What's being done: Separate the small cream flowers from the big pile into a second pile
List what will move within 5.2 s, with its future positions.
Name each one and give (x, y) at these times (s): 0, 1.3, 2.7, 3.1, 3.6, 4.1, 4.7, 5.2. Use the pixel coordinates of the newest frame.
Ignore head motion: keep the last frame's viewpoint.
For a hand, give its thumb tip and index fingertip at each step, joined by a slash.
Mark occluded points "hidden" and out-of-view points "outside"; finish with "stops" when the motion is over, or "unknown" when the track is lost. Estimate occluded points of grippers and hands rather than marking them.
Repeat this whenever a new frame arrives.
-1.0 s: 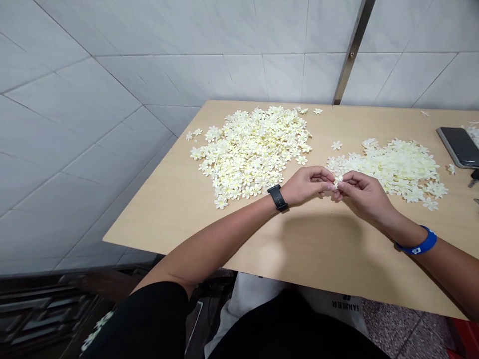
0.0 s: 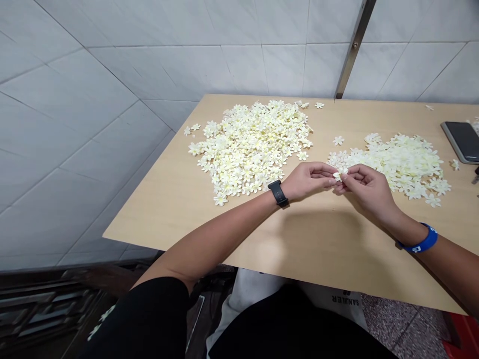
small cream flower stack: (341, 175) (336, 180) (336, 182) (334, 181) (337, 182) stops
left hand: (341, 185)/(338, 176) (337, 181)/(334, 180) (341, 192)/(333, 186) (331, 187)/(331, 188) (338, 185)/(335, 182) (339, 187)/(334, 185) (346, 189)/(336, 191) (340, 182)/(339, 184)
right hand: (338, 175)/(344, 177) (336, 179)/(339, 184) (338, 187)/(340, 195) (337, 186)/(339, 193) (339, 185)/(344, 194) (336, 186)/(343, 199) (335, 185)/(351, 198) (336, 183)/(354, 196)

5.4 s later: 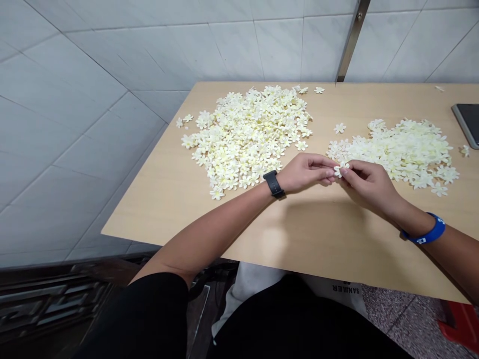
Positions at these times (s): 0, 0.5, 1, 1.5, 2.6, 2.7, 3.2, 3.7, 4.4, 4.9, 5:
small cream flower stack: (341, 170) (339, 168) (338, 169) (336, 170) (340, 172) (340, 172) (339, 171) (341, 168) (342, 160) stops
left hand: (339, 172)/(339, 170) (348, 178)/(337, 175) (343, 173)/(337, 171) (344, 169)/(334, 172) (347, 169)/(333, 173) (347, 168)/(333, 174) (346, 169)/(334, 175) (345, 165)/(333, 171) (346, 163)/(335, 169) (338, 163)/(333, 167) (336, 162)/(332, 167)
right hand: (337, 170)/(347, 185) (336, 170)/(341, 189) (338, 167)/(341, 185) (334, 172)/(339, 175) (337, 169)/(347, 176) (338, 169)/(347, 176) (338, 168)/(348, 177) (337, 165)/(348, 174) (343, 161)/(346, 167) (339, 163)/(345, 168) (343, 161)/(353, 160)

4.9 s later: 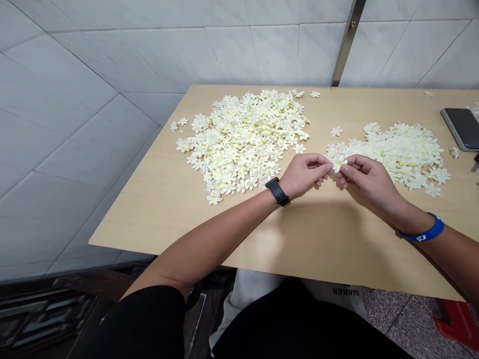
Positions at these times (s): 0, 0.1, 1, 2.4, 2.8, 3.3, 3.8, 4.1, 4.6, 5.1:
left hand: (336, 166)/(331, 170) (333, 165)/(330, 169) (346, 166)/(333, 171) (348, 167)/(334, 174) (343, 171)/(337, 170) (349, 174)/(337, 171) (345, 176)/(335, 172) (339, 176)/(334, 172) (337, 174)/(335, 174) (336, 173)/(333, 172)
right hand: (337, 166)/(343, 170) (341, 164)/(350, 163) (341, 169)/(340, 174) (339, 171)/(337, 174) (343, 169)/(339, 173) (344, 170)/(339, 176) (344, 170)/(339, 179) (343, 171)/(338, 178) (339, 174)/(339, 172) (335, 174)/(339, 171)

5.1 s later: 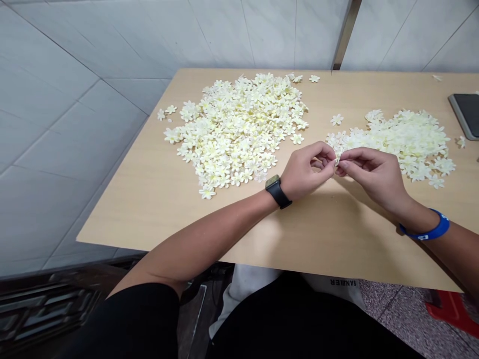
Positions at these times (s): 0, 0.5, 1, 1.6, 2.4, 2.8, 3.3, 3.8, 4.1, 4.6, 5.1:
small cream flower stack: (338, 161) (339, 162) (338, 161) (339, 163) (332, 154) (331, 162) (338, 165) (330, 162) (330, 164) (328, 169) (337, 163)
small cream flower: hidden hidden hidden hidden (348, 154) (345, 156) (346, 157) (347, 158) (365, 139) hidden hidden
left hand: (336, 165)/(333, 164) (338, 165)/(333, 163) (338, 166)/(334, 164) (339, 167)/(335, 164) (327, 159)/(324, 157) (329, 160)/(324, 161) (345, 164)/(334, 170) (328, 160)/(326, 165) (332, 156)/(325, 165) (332, 174)/(327, 164) (342, 172)/(341, 158)
right hand: (335, 165)/(340, 163) (337, 165)/(341, 163) (337, 166)/(341, 163) (339, 165)/(341, 165) (347, 156)/(351, 159) (347, 158)/(347, 163) (344, 164)/(341, 169) (350, 154)/(351, 161) (359, 146)/(362, 128) (358, 147)/(353, 141) (340, 162)/(341, 164)

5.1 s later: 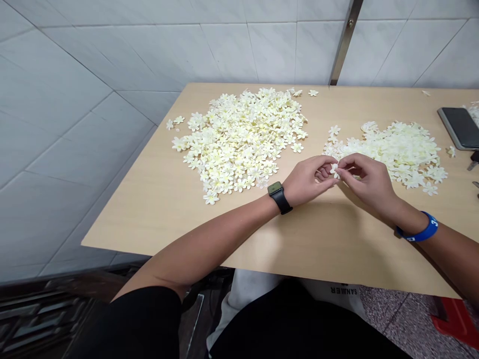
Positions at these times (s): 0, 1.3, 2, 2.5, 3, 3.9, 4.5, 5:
small cream flower stack: (335, 171) (335, 171) (337, 169) (338, 168) (329, 161) (326, 153) (334, 168) (336, 168)
left hand: (340, 179)/(338, 166) (343, 165)/(333, 173) (345, 167)/(335, 173) (343, 168)/(334, 173) (329, 165)/(326, 168) (322, 157)/(320, 162) (335, 169)/(330, 174) (336, 167)/(333, 169)
right hand: (338, 170)/(338, 171) (335, 170)/(334, 175) (338, 170)/(336, 175) (342, 169)/(338, 177) (364, 151)/(360, 154) (359, 153)/(354, 159) (337, 170)/(333, 172) (335, 174)/(336, 171)

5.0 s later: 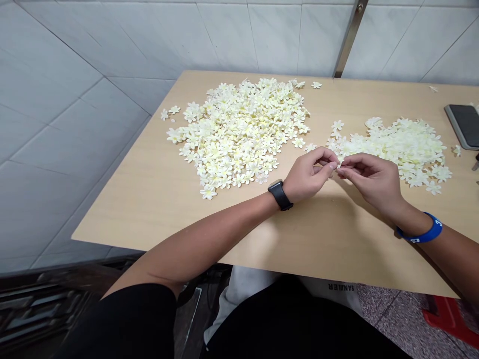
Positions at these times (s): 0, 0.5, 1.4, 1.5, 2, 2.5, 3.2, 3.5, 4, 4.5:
small cream flower stack: (339, 165) (341, 164) (336, 163) (334, 159) (317, 146) (328, 162) (330, 165) stops
left hand: (340, 164)/(336, 166) (346, 164)/(338, 167) (335, 166)/(332, 163) (328, 163)/(328, 160) (312, 154)/(313, 150) (328, 163)/(328, 161) (331, 164)/(330, 163) (332, 164)/(330, 163) (333, 165)/(331, 162) (338, 165)/(331, 162)
right hand: (338, 171)/(339, 168) (339, 170)/(340, 171) (343, 165)/(339, 167) (345, 160)/(342, 163) (360, 140)/(357, 143) (331, 164)/(328, 165) (330, 166)/(331, 168) stops

